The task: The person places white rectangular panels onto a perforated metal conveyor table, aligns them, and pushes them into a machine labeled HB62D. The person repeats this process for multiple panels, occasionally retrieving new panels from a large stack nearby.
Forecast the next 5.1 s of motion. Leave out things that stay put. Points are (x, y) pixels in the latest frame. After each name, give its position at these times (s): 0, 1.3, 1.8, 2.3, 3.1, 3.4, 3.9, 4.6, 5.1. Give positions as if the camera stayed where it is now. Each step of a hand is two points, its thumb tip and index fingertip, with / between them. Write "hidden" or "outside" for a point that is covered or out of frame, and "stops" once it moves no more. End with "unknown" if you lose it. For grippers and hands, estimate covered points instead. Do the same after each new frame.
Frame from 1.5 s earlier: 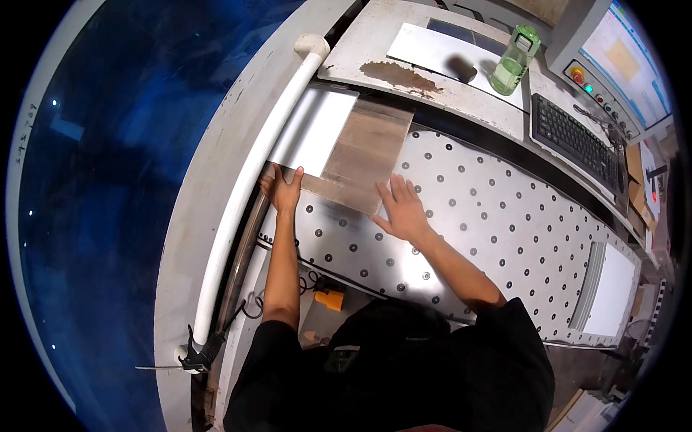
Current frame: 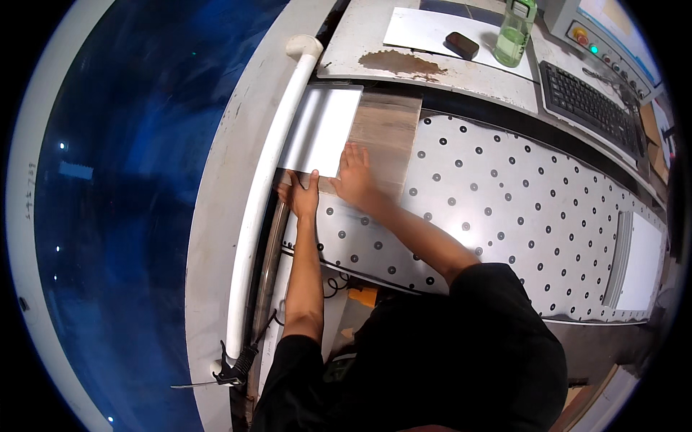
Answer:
brown wooden board: (373, 146) (353, 149) (353, 149) (353, 149) (353, 149) (353, 149) hidden hidden hidden
left hand: (317, 173)/(286, 170) (371, 249)/(351, 234) (374, 248)/(354, 233) (382, 300)/(380, 283) (403, 324)/(404, 312) (424, 330)/(424, 322) (416, 362)/(413, 355) (444, 426)/(440, 423) (447, 419)/(444, 416)
right hand: (331, 178)/(345, 150) (405, 237)/(404, 210) (406, 230)/(403, 206) (414, 224)/(410, 206) (412, 212)/(411, 204) (407, 215)/(405, 201) (407, 218)/(403, 204) outside unknown

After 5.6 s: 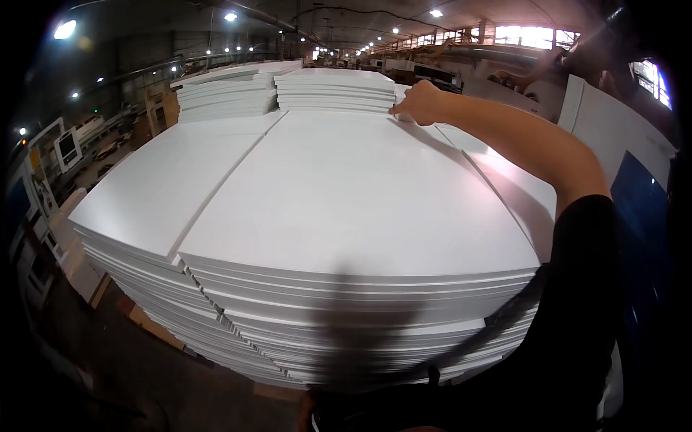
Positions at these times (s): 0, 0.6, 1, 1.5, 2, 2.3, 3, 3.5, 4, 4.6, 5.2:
bunch of white panels: (416, 95) (430, 107) (433, 106) (449, 116) (463, 118) (463, 116) (461, 115) (499, 137) (540, 193) (538, 200) (548, 223)
left hand: (321, 391)/(319, 389) (269, 386)/(264, 378) (213, 387)/(202, 368) (431, 186)/(436, 143) (457, 130)/(416, 108) (469, 137)/(424, 119) (456, 121)/(440, 132) (468, 151)/(455, 160) (555, 313)/(512, 240) unknown
right hand: (419, 115)/(393, 111) (439, 124)/(423, 123) (474, 133)/(451, 123) (507, 131)/(508, 121) (505, 119)/(505, 122) (505, 116)/(500, 128) (505, 124)/(502, 136) (552, 152)/(543, 164) (625, 221)/(611, 238) (631, 274)/(606, 265) (632, 253)/(594, 252)

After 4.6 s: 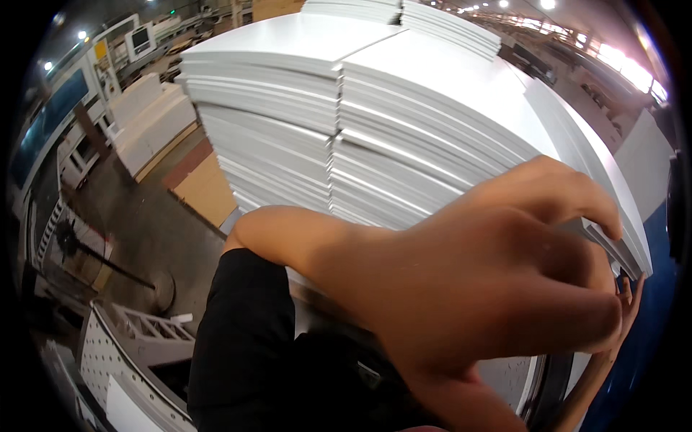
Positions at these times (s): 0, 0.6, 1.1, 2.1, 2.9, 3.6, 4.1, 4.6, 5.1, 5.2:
bunch of white panels: (589, 162) (592, 174) (600, 195) (585, 253) outside outside outside outside outside outside
left hand: (515, 415)/(586, 315) (547, 417)/(587, 376) (549, 328)/(559, 311) (523, 218)/(544, 200) (520, 388)/(519, 387) outside outside outside outside outside
right hand: (641, 279)/(624, 266) (648, 249)/(620, 233) (646, 244)/(617, 227) (618, 346)/(606, 328) outside outside outside outside outside unknown

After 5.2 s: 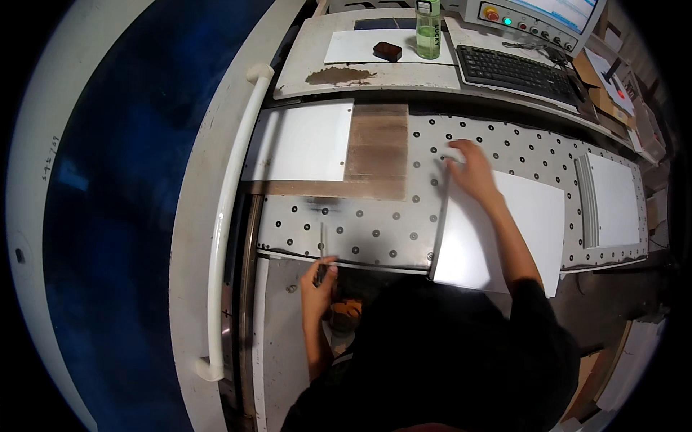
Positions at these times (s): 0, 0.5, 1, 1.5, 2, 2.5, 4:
white rectangular panel: (299, 141) (301, 145) (335, 170) (342, 178) (341, 176) (339, 178) (447, 212)
black air blow gun: (321, 273) (338, 290) (347, 278) (281, 232) (345, 223) (205, 342) (215, 339)
left hand: (336, 266)/(335, 260) (350, 282)/(355, 277) (362, 271)/(369, 267) (287, 217)/(296, 224) (358, 216)/(366, 225) (198, 325)/(185, 327) (352, 253)/(348, 245)
right hand: (450, 161)/(452, 145) (342, 186)/(336, 156) (407, 202)/(395, 185) (417, 207)/(405, 191) (409, 214)/(401, 190) (406, 211)/(402, 189) (506, 253)/(502, 224)

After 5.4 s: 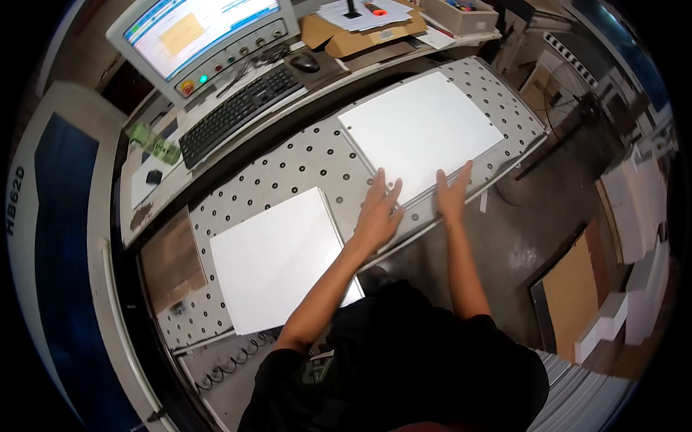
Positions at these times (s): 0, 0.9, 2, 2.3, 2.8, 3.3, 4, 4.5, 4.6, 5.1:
white rectangular panel: hidden (266, 269) (163, 294) (163, 290) (150, 279) (143, 277) (141, 280) (142, 279) (142, 278) (137, 279)
brown wooden board: (171, 259) (171, 259) (153, 277) (149, 280) (149, 280) (149, 280) (173, 271) (165, 274) (166, 271) (164, 267)
left hand: (403, 211)/(399, 181) (209, 293)/(189, 295) (159, 313)/(157, 311) (194, 319)/(183, 323) (187, 305)/(174, 318) (161, 305)/(153, 311) stops
right hand: (438, 172)/(470, 163) (341, 258)/(342, 225) (208, 290)/(204, 268) (214, 292)/(210, 266) (190, 290)/(180, 266) unknown

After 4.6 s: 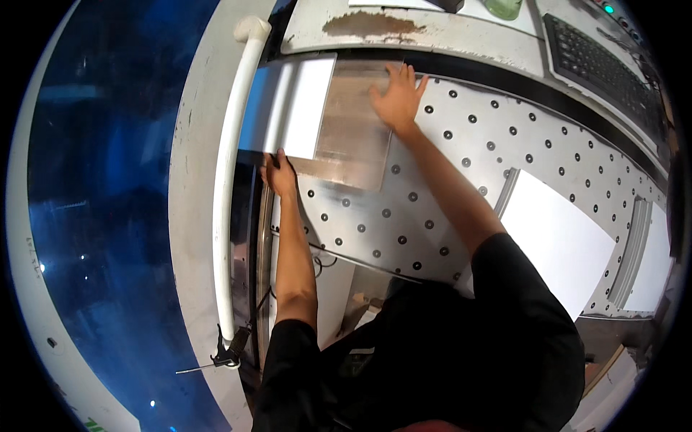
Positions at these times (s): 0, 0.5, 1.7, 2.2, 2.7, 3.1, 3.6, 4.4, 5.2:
white rectangular panel: (287, 109) (285, 114) (291, 110) (285, 112) (276, 120) (270, 128) (270, 128) (270, 128) hidden
brown wooden board: (351, 127) (351, 119) (353, 122) (346, 119) (331, 114) (327, 138) (327, 138) (327, 138) hidden
small dark case: (447, 4) (447, 4) outside (431, 187) (506, 346) (492, 346) (473, 345) (410, 406) outside
left hand: (280, 152)/(264, 151) (284, 150)/(267, 152) (284, 151)/(268, 153) (282, 145)/(266, 147) (288, 140)/(269, 139) (330, 186)/(314, 172) (359, 208)/(348, 189) (400, 418)/(406, 403) outside
right hand: (370, 90)/(384, 68) (311, 159)/(322, 131) (395, 0)/outside (427, 203)/(427, 155) (504, 345)/(504, 339) (455, 328)/(446, 329) (473, 337)/(468, 338) (404, 431)/(433, 417) outside

